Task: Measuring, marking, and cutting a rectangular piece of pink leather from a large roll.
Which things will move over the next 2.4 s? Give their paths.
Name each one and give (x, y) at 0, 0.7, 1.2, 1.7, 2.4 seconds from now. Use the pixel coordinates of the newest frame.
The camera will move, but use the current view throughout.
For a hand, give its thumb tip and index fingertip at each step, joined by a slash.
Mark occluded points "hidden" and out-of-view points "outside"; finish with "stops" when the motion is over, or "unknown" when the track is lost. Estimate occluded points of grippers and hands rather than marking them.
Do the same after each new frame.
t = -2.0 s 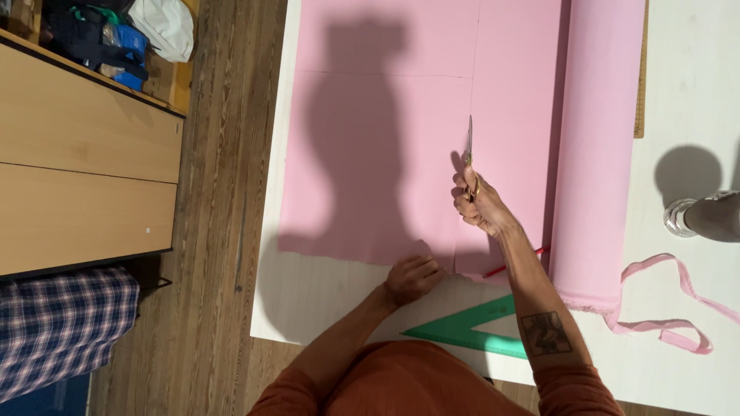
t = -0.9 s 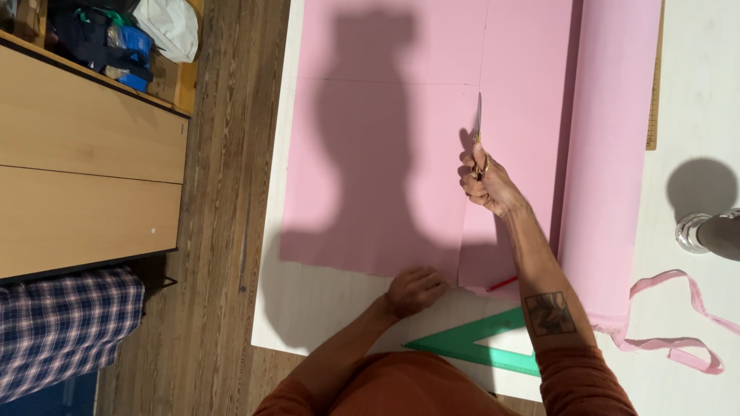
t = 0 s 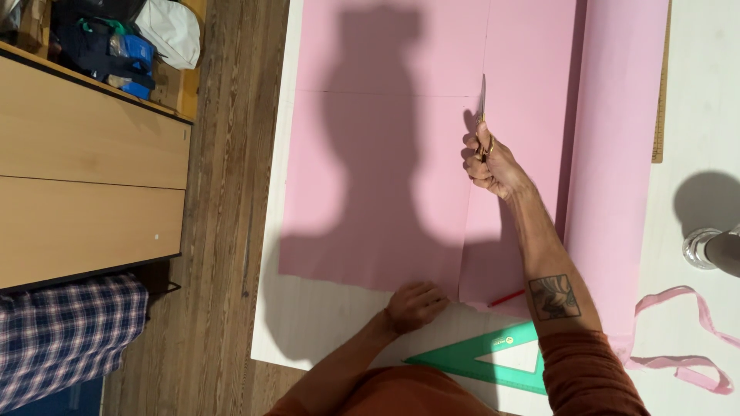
gold-handled scissors: (481, 120) (482, 93) (485, 73) (483, 54) (485, 31)
right hand: (486, 120)/(477, 147) (487, 91)/(477, 121) (490, 69)/(480, 101) (486, 49)/(479, 82) (486, 26)/(480, 61)

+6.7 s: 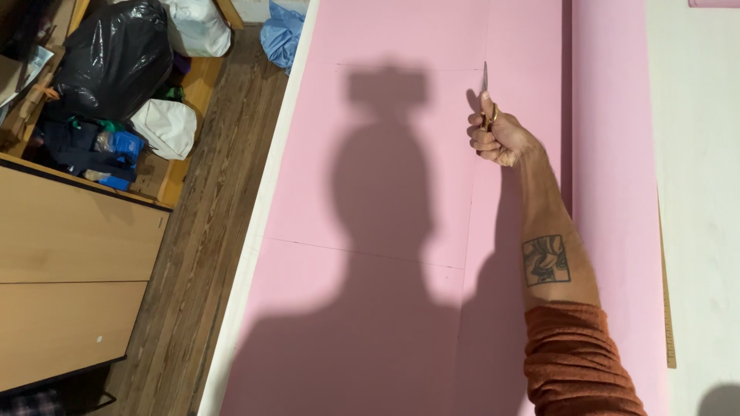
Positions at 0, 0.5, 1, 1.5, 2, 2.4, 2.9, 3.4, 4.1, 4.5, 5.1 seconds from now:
gold-handled scissors: (484, 99) (485, 95) (466, 391) outside outside outside (147, 367) (239, 200) (373, 115) (458, 120) (483, 113)
pink leather sheet: (387, 162) (387, 162) (375, 158) (369, 194) (390, 183) (390, 183) (390, 183) (390, 183) (390, 183) (381, 141) (391, 148)
right hand: (486, 89)/(484, 122) (488, 90)/(481, 123) (491, 407)/outside outside outside outside (125, 385)/(125, 375) (217, 210)/(218, 225) (360, 114)/(343, 135) (463, 110)/(427, 150) (480, 111)/(469, 145)

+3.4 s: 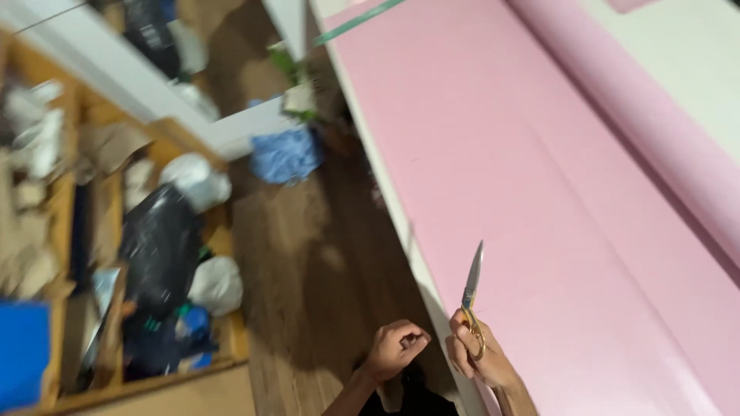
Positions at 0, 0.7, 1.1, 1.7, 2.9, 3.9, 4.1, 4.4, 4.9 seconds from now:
gold-handled scissors: (468, 305) (522, 189) (566, 161) (547, 146) (543, 137) (535, 115) (532, 111) (530, 108) (524, 96)
pink leather sheet: (509, 231) (509, 231) (457, 204) stops
left hand: (428, 339)/(424, 338) (525, 197)/(546, 180) (526, 198)/(557, 176) (541, 219)/(559, 192) (552, 246)/(592, 224) (557, 236)/(602, 214) stops
right hand: (462, 323)/(459, 336) (533, 194)/(499, 214) (577, 154)/(555, 193) (553, 146)/(552, 174) (550, 135)/(542, 162) (541, 114)/(523, 130) (533, 110)/(519, 125) (531, 110)/(518, 122) (533, 100)/(515, 107)

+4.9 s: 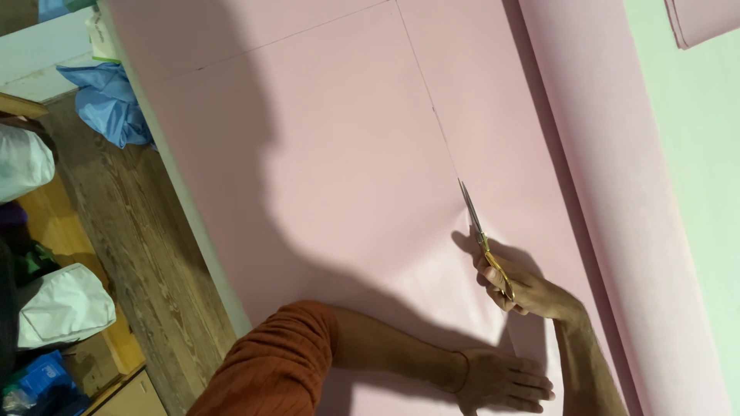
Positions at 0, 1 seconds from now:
gold-handled scissors: (483, 242) (474, 215)
left hand: outside/(543, 409) (508, 415)/(540, 402)
right hand: (496, 291)/(466, 237) (491, 245)/(482, 263)

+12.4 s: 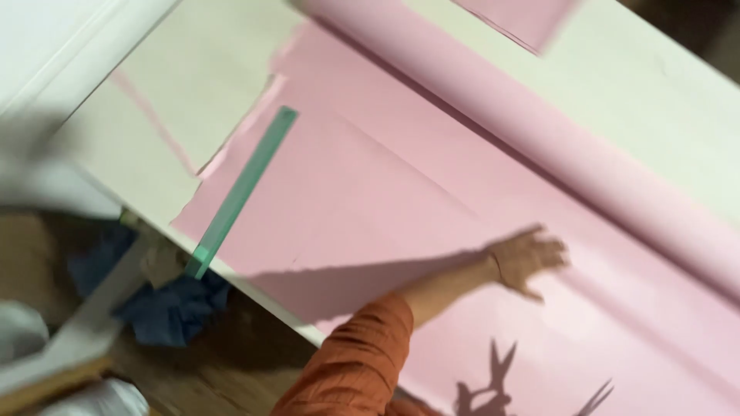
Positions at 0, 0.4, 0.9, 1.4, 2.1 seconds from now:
gold-handled scissors: hidden outside outside outside (163, 384)
left hand: (537, 302)/(565, 261) (547, 320)/(568, 276) outside/(473, 406) outside/(360, 414) (175, 228)/(178, 211)

